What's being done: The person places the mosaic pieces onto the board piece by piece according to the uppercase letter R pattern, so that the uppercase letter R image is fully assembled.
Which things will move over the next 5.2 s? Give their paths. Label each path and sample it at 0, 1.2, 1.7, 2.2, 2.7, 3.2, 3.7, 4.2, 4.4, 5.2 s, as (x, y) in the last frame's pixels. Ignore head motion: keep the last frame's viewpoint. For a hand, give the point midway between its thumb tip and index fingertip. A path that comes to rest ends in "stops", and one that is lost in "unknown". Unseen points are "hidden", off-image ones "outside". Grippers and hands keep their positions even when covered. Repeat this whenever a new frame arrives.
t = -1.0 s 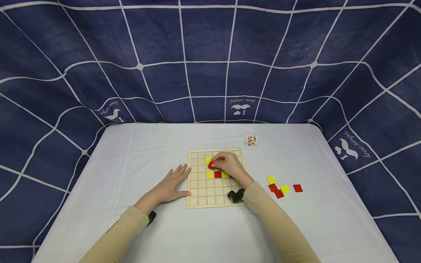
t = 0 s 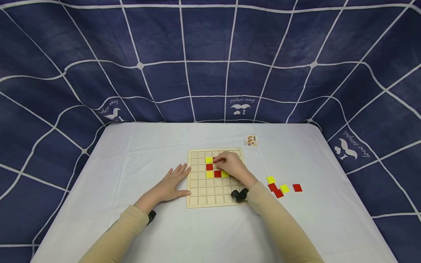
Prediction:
red square tile: (272, 188) (273, 187) (269, 184) (233, 177) (212, 181) stops
right hand: (212, 165) (269, 191) (265, 188) (230, 181) (209, 182) (206, 183) (216, 178) (259, 170) (265, 175) (267, 180)

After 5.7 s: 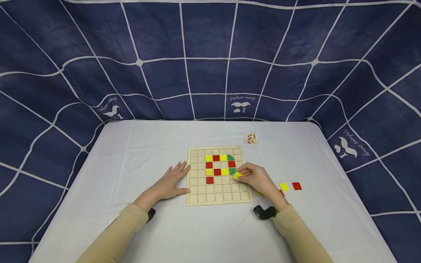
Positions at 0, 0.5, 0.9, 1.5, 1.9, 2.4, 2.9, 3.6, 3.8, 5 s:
yellow square tile: (237, 175) (213, 185) (211, 188) stops
red square tile: (297, 186) (297, 186) (297, 186) (297, 186) (297, 186) (297, 185) (296, 185) (273, 173) (252, 175) (211, 198)
right hand: (236, 178) (210, 188) (207, 190) (208, 189) (236, 179) (287, 180) (294, 188) (270, 176) (250, 179) (209, 200)

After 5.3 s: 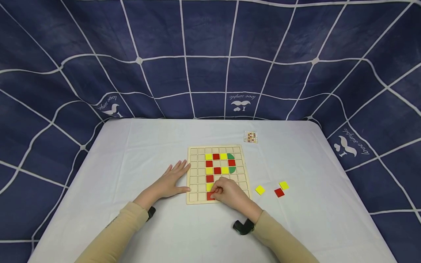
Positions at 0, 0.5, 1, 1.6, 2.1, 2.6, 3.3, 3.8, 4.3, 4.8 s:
yellow square tile: (260, 190) (260, 190) (259, 188) (258, 186) (238, 178) (218, 177) stops
right hand: (209, 198) (243, 182) (257, 191) (256, 189) (236, 181) (216, 179) (216, 179) (252, 174) (275, 191) (273, 197)

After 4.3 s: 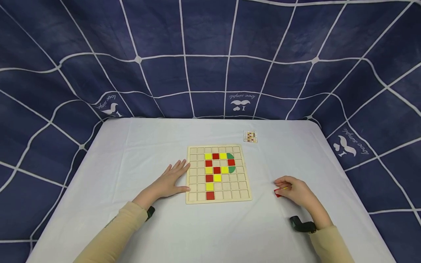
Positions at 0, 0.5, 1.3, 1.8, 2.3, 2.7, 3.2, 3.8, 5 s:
red square tile: (278, 193) (277, 191) (237, 181) (226, 186) stops
yellow square tile: (285, 185) (285, 185) (285, 185) (285, 185) (285, 185) (285, 185) (285, 185) (285, 184) (241, 186)
right hand: (274, 190) (272, 196) (237, 185) (224, 188) (223, 186) (249, 176) (282, 181) (284, 187) (240, 189)

